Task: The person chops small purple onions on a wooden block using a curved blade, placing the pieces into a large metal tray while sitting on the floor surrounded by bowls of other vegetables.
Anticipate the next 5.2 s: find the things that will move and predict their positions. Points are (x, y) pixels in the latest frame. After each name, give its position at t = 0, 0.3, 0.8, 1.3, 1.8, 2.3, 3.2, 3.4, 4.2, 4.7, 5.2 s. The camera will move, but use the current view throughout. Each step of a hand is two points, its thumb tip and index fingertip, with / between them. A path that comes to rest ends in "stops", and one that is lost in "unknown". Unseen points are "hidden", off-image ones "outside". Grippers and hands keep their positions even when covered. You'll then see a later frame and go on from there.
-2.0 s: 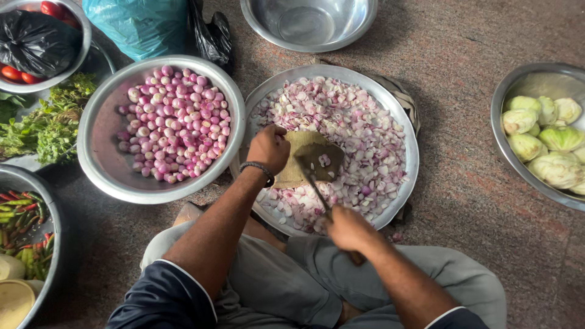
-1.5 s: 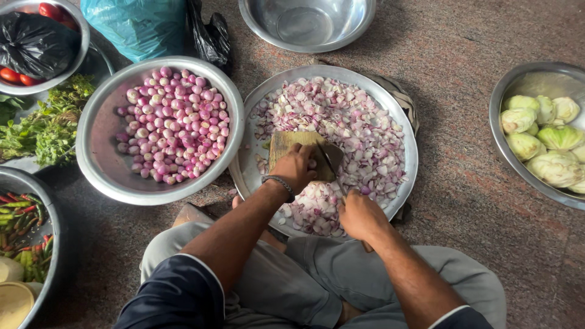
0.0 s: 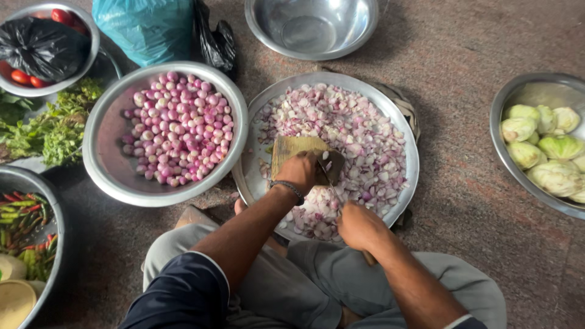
left hand: (313, 165)/(316, 157) (312, 165)/(311, 159) (312, 167)/(307, 165) (298, 150)/(295, 151) (316, 165)/(317, 156) (316, 168)/(314, 157) (315, 169)/(311, 166) (313, 166)/(313, 164) (316, 167)/(310, 162) (311, 163)/(309, 162) (311, 163)/(311, 162)
right hand: (340, 219)/(349, 215) (339, 219)/(348, 217) (329, 212)/(339, 211) (331, 212)/(341, 208) (343, 208)/(354, 206) (341, 211)/(352, 207) (332, 219)/(341, 213) (336, 219)/(347, 216) (325, 218)/(333, 223) (341, 217)/(350, 208) (337, 216)/(348, 212)

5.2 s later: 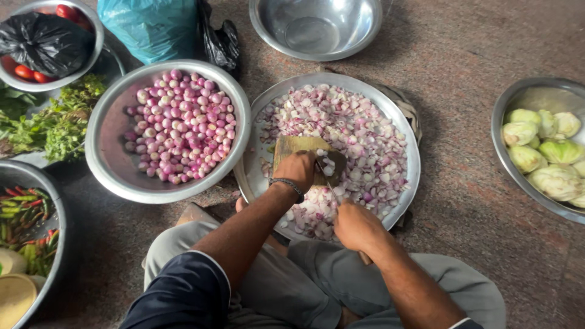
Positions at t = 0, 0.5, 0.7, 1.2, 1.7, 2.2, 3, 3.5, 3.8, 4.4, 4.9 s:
handful of small purple onions: hidden hidden hidden hidden hidden hidden hidden hidden (213, 129) (311, 159) (311, 166)
left hand: (312, 164)/(311, 162) (310, 164)/(311, 162) (310, 165)/(311, 163) (311, 163)/(311, 163) (312, 163)/(312, 162) (319, 169)/(313, 164) (187, 167)/(168, 162) (202, 159)/(192, 163) (224, 134)/(219, 141) (309, 162)/(306, 153) (303, 162)/(302, 155)
right hand: (337, 216)/(348, 212) (334, 214)/(344, 211) (329, 217)/(340, 217) (336, 211)/(345, 204) (329, 211)/(341, 209) (336, 202)/(350, 198) (336, 209)/(346, 206) (336, 213)/(346, 211) (337, 211)/(348, 210) (338, 208)/(350, 204) (336, 213)/(348, 209)

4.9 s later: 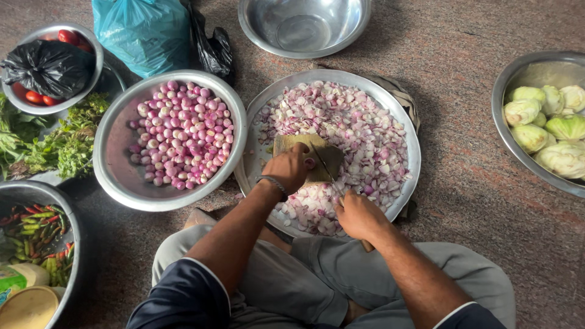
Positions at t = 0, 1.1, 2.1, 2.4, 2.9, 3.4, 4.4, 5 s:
right hand: (338, 207)/(351, 203) (331, 213)/(339, 200) (333, 207)/(343, 206) (336, 210)/(343, 202) (337, 214)/(347, 205) (331, 209)/(339, 207) (331, 209)/(338, 211) (334, 206)/(346, 205)

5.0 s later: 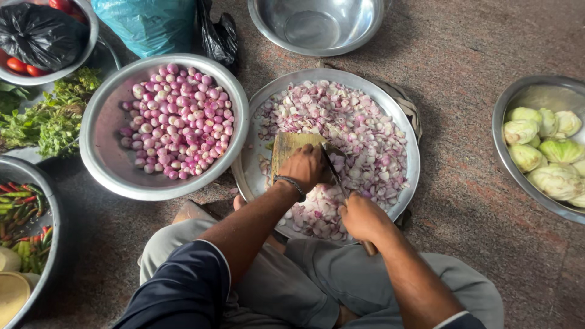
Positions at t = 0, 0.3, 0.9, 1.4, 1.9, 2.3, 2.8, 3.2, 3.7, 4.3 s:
knife with wooden handle: (343, 189) (338, 189) (337, 190) (365, 177) (339, 198) (335, 197) (336, 193) (336, 199) (343, 198) (336, 199)
right hand: (341, 207)/(351, 206) (338, 205)/(349, 204) (338, 200)/(350, 195) (360, 191)/(373, 191) (341, 212)/(352, 211) (336, 214)/(347, 210) (335, 210)/(344, 208) (337, 216)/(347, 219) (342, 213)/(352, 217) (337, 218)/(344, 219)

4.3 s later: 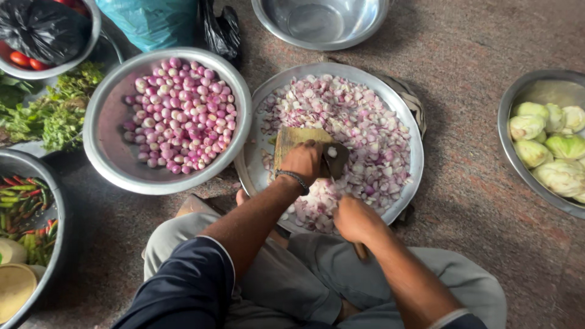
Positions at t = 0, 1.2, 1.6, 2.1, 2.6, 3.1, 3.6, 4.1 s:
knife with wooden handle: (336, 194) (354, 173) (358, 174) (342, 186) (349, 184) (349, 182) (337, 185) (334, 184)
left hand: (317, 156)/(318, 149) (182, 125)/(182, 128) (171, 147)/(164, 147) (177, 149)/(166, 144) (192, 131)/(181, 122) (317, 163)/(324, 149) (320, 155)/(317, 152) (312, 155)/(317, 154)
right hand: (337, 212)/(344, 214) (351, 191)/(359, 194) (352, 194)/(362, 203) (342, 205)/(352, 205) (349, 202)/(358, 208) (347, 190)/(358, 188) (335, 203)/(345, 199) (333, 200)/(341, 203)

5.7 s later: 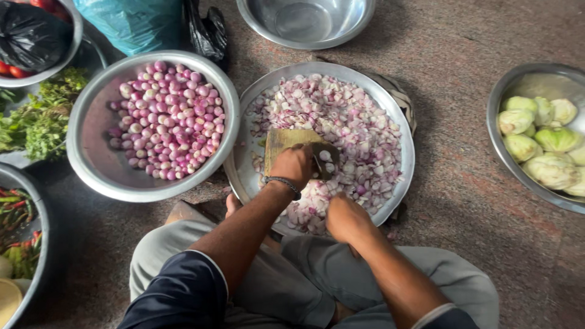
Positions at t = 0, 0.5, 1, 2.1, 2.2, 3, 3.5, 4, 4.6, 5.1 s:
knife with wooden handle: (327, 190) (327, 190) (325, 187) (325, 186) (329, 184) (340, 186) (335, 188) (328, 188) (338, 185) (331, 186)
right hand: (334, 213)/(341, 203) (330, 210)/(340, 211) (323, 206)/(332, 209) (322, 202)/(333, 201) (335, 199)/(342, 190) (338, 204)/(352, 201) (338, 209)/(347, 203) (334, 206)/(339, 200) (333, 201)/(346, 199) (334, 206)/(342, 205)

